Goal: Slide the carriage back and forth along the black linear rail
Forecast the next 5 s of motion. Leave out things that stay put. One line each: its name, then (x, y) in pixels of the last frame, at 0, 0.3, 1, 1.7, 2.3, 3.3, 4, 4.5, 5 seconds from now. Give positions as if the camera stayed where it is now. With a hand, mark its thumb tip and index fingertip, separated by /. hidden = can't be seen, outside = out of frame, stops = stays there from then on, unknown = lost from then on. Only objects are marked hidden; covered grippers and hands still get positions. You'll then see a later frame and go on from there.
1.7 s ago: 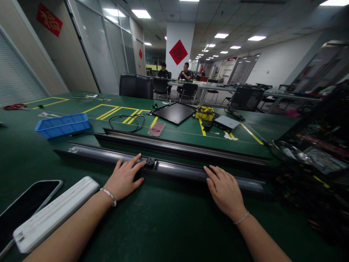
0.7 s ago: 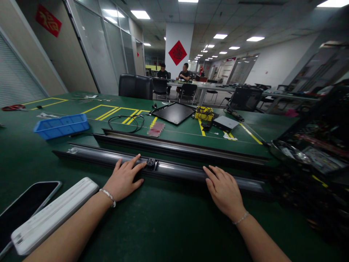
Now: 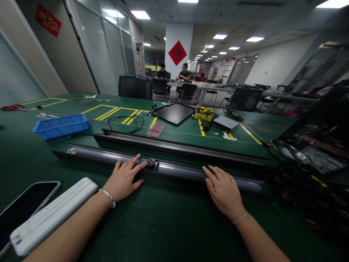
small black and silver rail carriage: (152, 164) (152, 164) (152, 164) (154, 164) (156, 165) (157, 165) (160, 166) (160, 166) (163, 166)
left hand: (141, 179)/(145, 164) (141, 179)/(146, 165) (145, 181)/(148, 166) (146, 181)/(149, 166) (147, 180)/(150, 165) (146, 179)/(151, 164) (147, 181)/(154, 165) (151, 183)/(156, 166) (152, 182)/(158, 166)

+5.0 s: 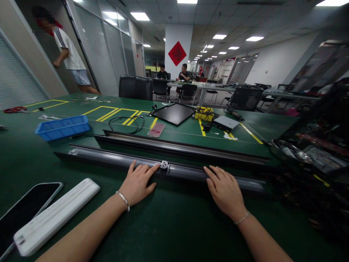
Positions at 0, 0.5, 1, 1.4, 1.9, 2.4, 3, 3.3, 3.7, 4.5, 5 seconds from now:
small black and silver rail carriage: (164, 167) (165, 167) (165, 167) (165, 167) (165, 167) (168, 167) (168, 168) (168, 168) (170, 168) (171, 168) (173, 168)
left hand: (153, 182)/(159, 166) (154, 182)/(159, 166) (154, 182)/(160, 166) (156, 184)/(159, 164) (162, 179)/(161, 163) (163, 178)/(164, 164) (161, 178)/(164, 163) stops
right hand: (209, 179)/(204, 168) (209, 179)/(204, 168) (209, 179)/(204, 168) (209, 179)/(204, 168) (208, 180)/(203, 169) (205, 184)/(201, 173) (192, 184)/(186, 172) (178, 184)/(171, 173) (180, 185)/(172, 174) (181, 184)/(173, 174) (183, 184)/(175, 174)

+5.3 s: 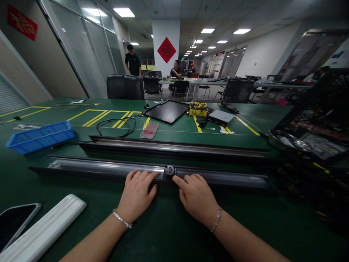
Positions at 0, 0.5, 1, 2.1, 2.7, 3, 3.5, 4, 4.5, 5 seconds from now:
small black and silver rail carriage: (170, 172) (170, 172) (172, 172) (173, 172) (174, 172) (175, 173) (175, 172) stops
right hand: (182, 188)/(172, 178) (182, 188)/(173, 178) (183, 187)/(174, 178) (185, 189)/(175, 178) (186, 189)/(177, 177) (187, 189)/(177, 178) (186, 186)/(178, 179) (186, 186)/(181, 183) stops

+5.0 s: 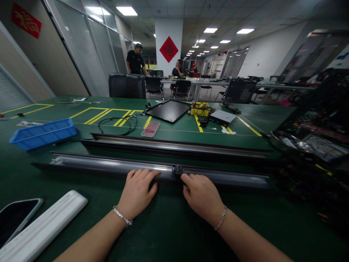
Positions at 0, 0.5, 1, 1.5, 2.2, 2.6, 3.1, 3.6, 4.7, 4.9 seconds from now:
small black and silver rail carriage: (178, 171) (179, 172) (180, 171) (181, 172) (183, 172) (183, 172) (184, 172) stops
right hand: (186, 185)/(182, 183) (186, 185)/(183, 184) (192, 184)/(184, 182) (194, 182)/(185, 182) (195, 183)/(188, 183) (195, 182)/(188, 183) (196, 183)/(189, 183) (202, 193)/(190, 178) (201, 190)/(190, 178) (201, 190)/(190, 178)

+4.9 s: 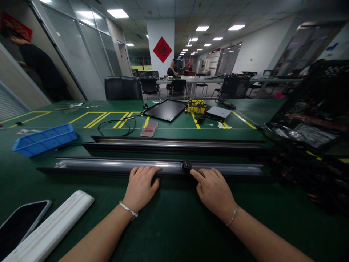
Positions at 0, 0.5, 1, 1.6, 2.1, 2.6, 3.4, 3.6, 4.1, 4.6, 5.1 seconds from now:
small black and silver rail carriage: (187, 166) (188, 166) (188, 166) (193, 166) (194, 167) (194, 166) (195, 167) (195, 167) (196, 167) (196, 166) (199, 167)
right hand: (201, 182)/(190, 171) (203, 181)/(191, 171) (202, 181)/(192, 171) (205, 179)/(196, 173) (205, 180)/(197, 174) (205, 180)/(197, 174) (207, 179)/(199, 174) (207, 179)/(199, 174) (209, 178)/(200, 175) (211, 178)/(201, 176) (212, 176)/(204, 176)

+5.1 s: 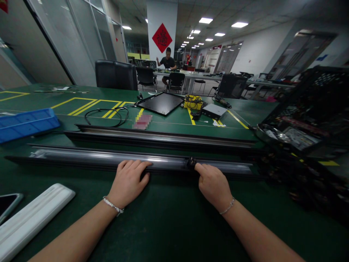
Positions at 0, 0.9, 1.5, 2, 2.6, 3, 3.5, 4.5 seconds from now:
small black and silver rail carriage: (191, 163) (193, 163) (192, 162) (195, 163) (195, 163) (195, 162) (200, 164) (203, 164)
right hand: (203, 173)/(196, 173) (203, 172)/(197, 173) (204, 172)/(197, 173) (205, 172)/(199, 173) (211, 178)/(199, 169) (212, 180)/(199, 168) (215, 178)/(203, 168) (217, 179)/(208, 168)

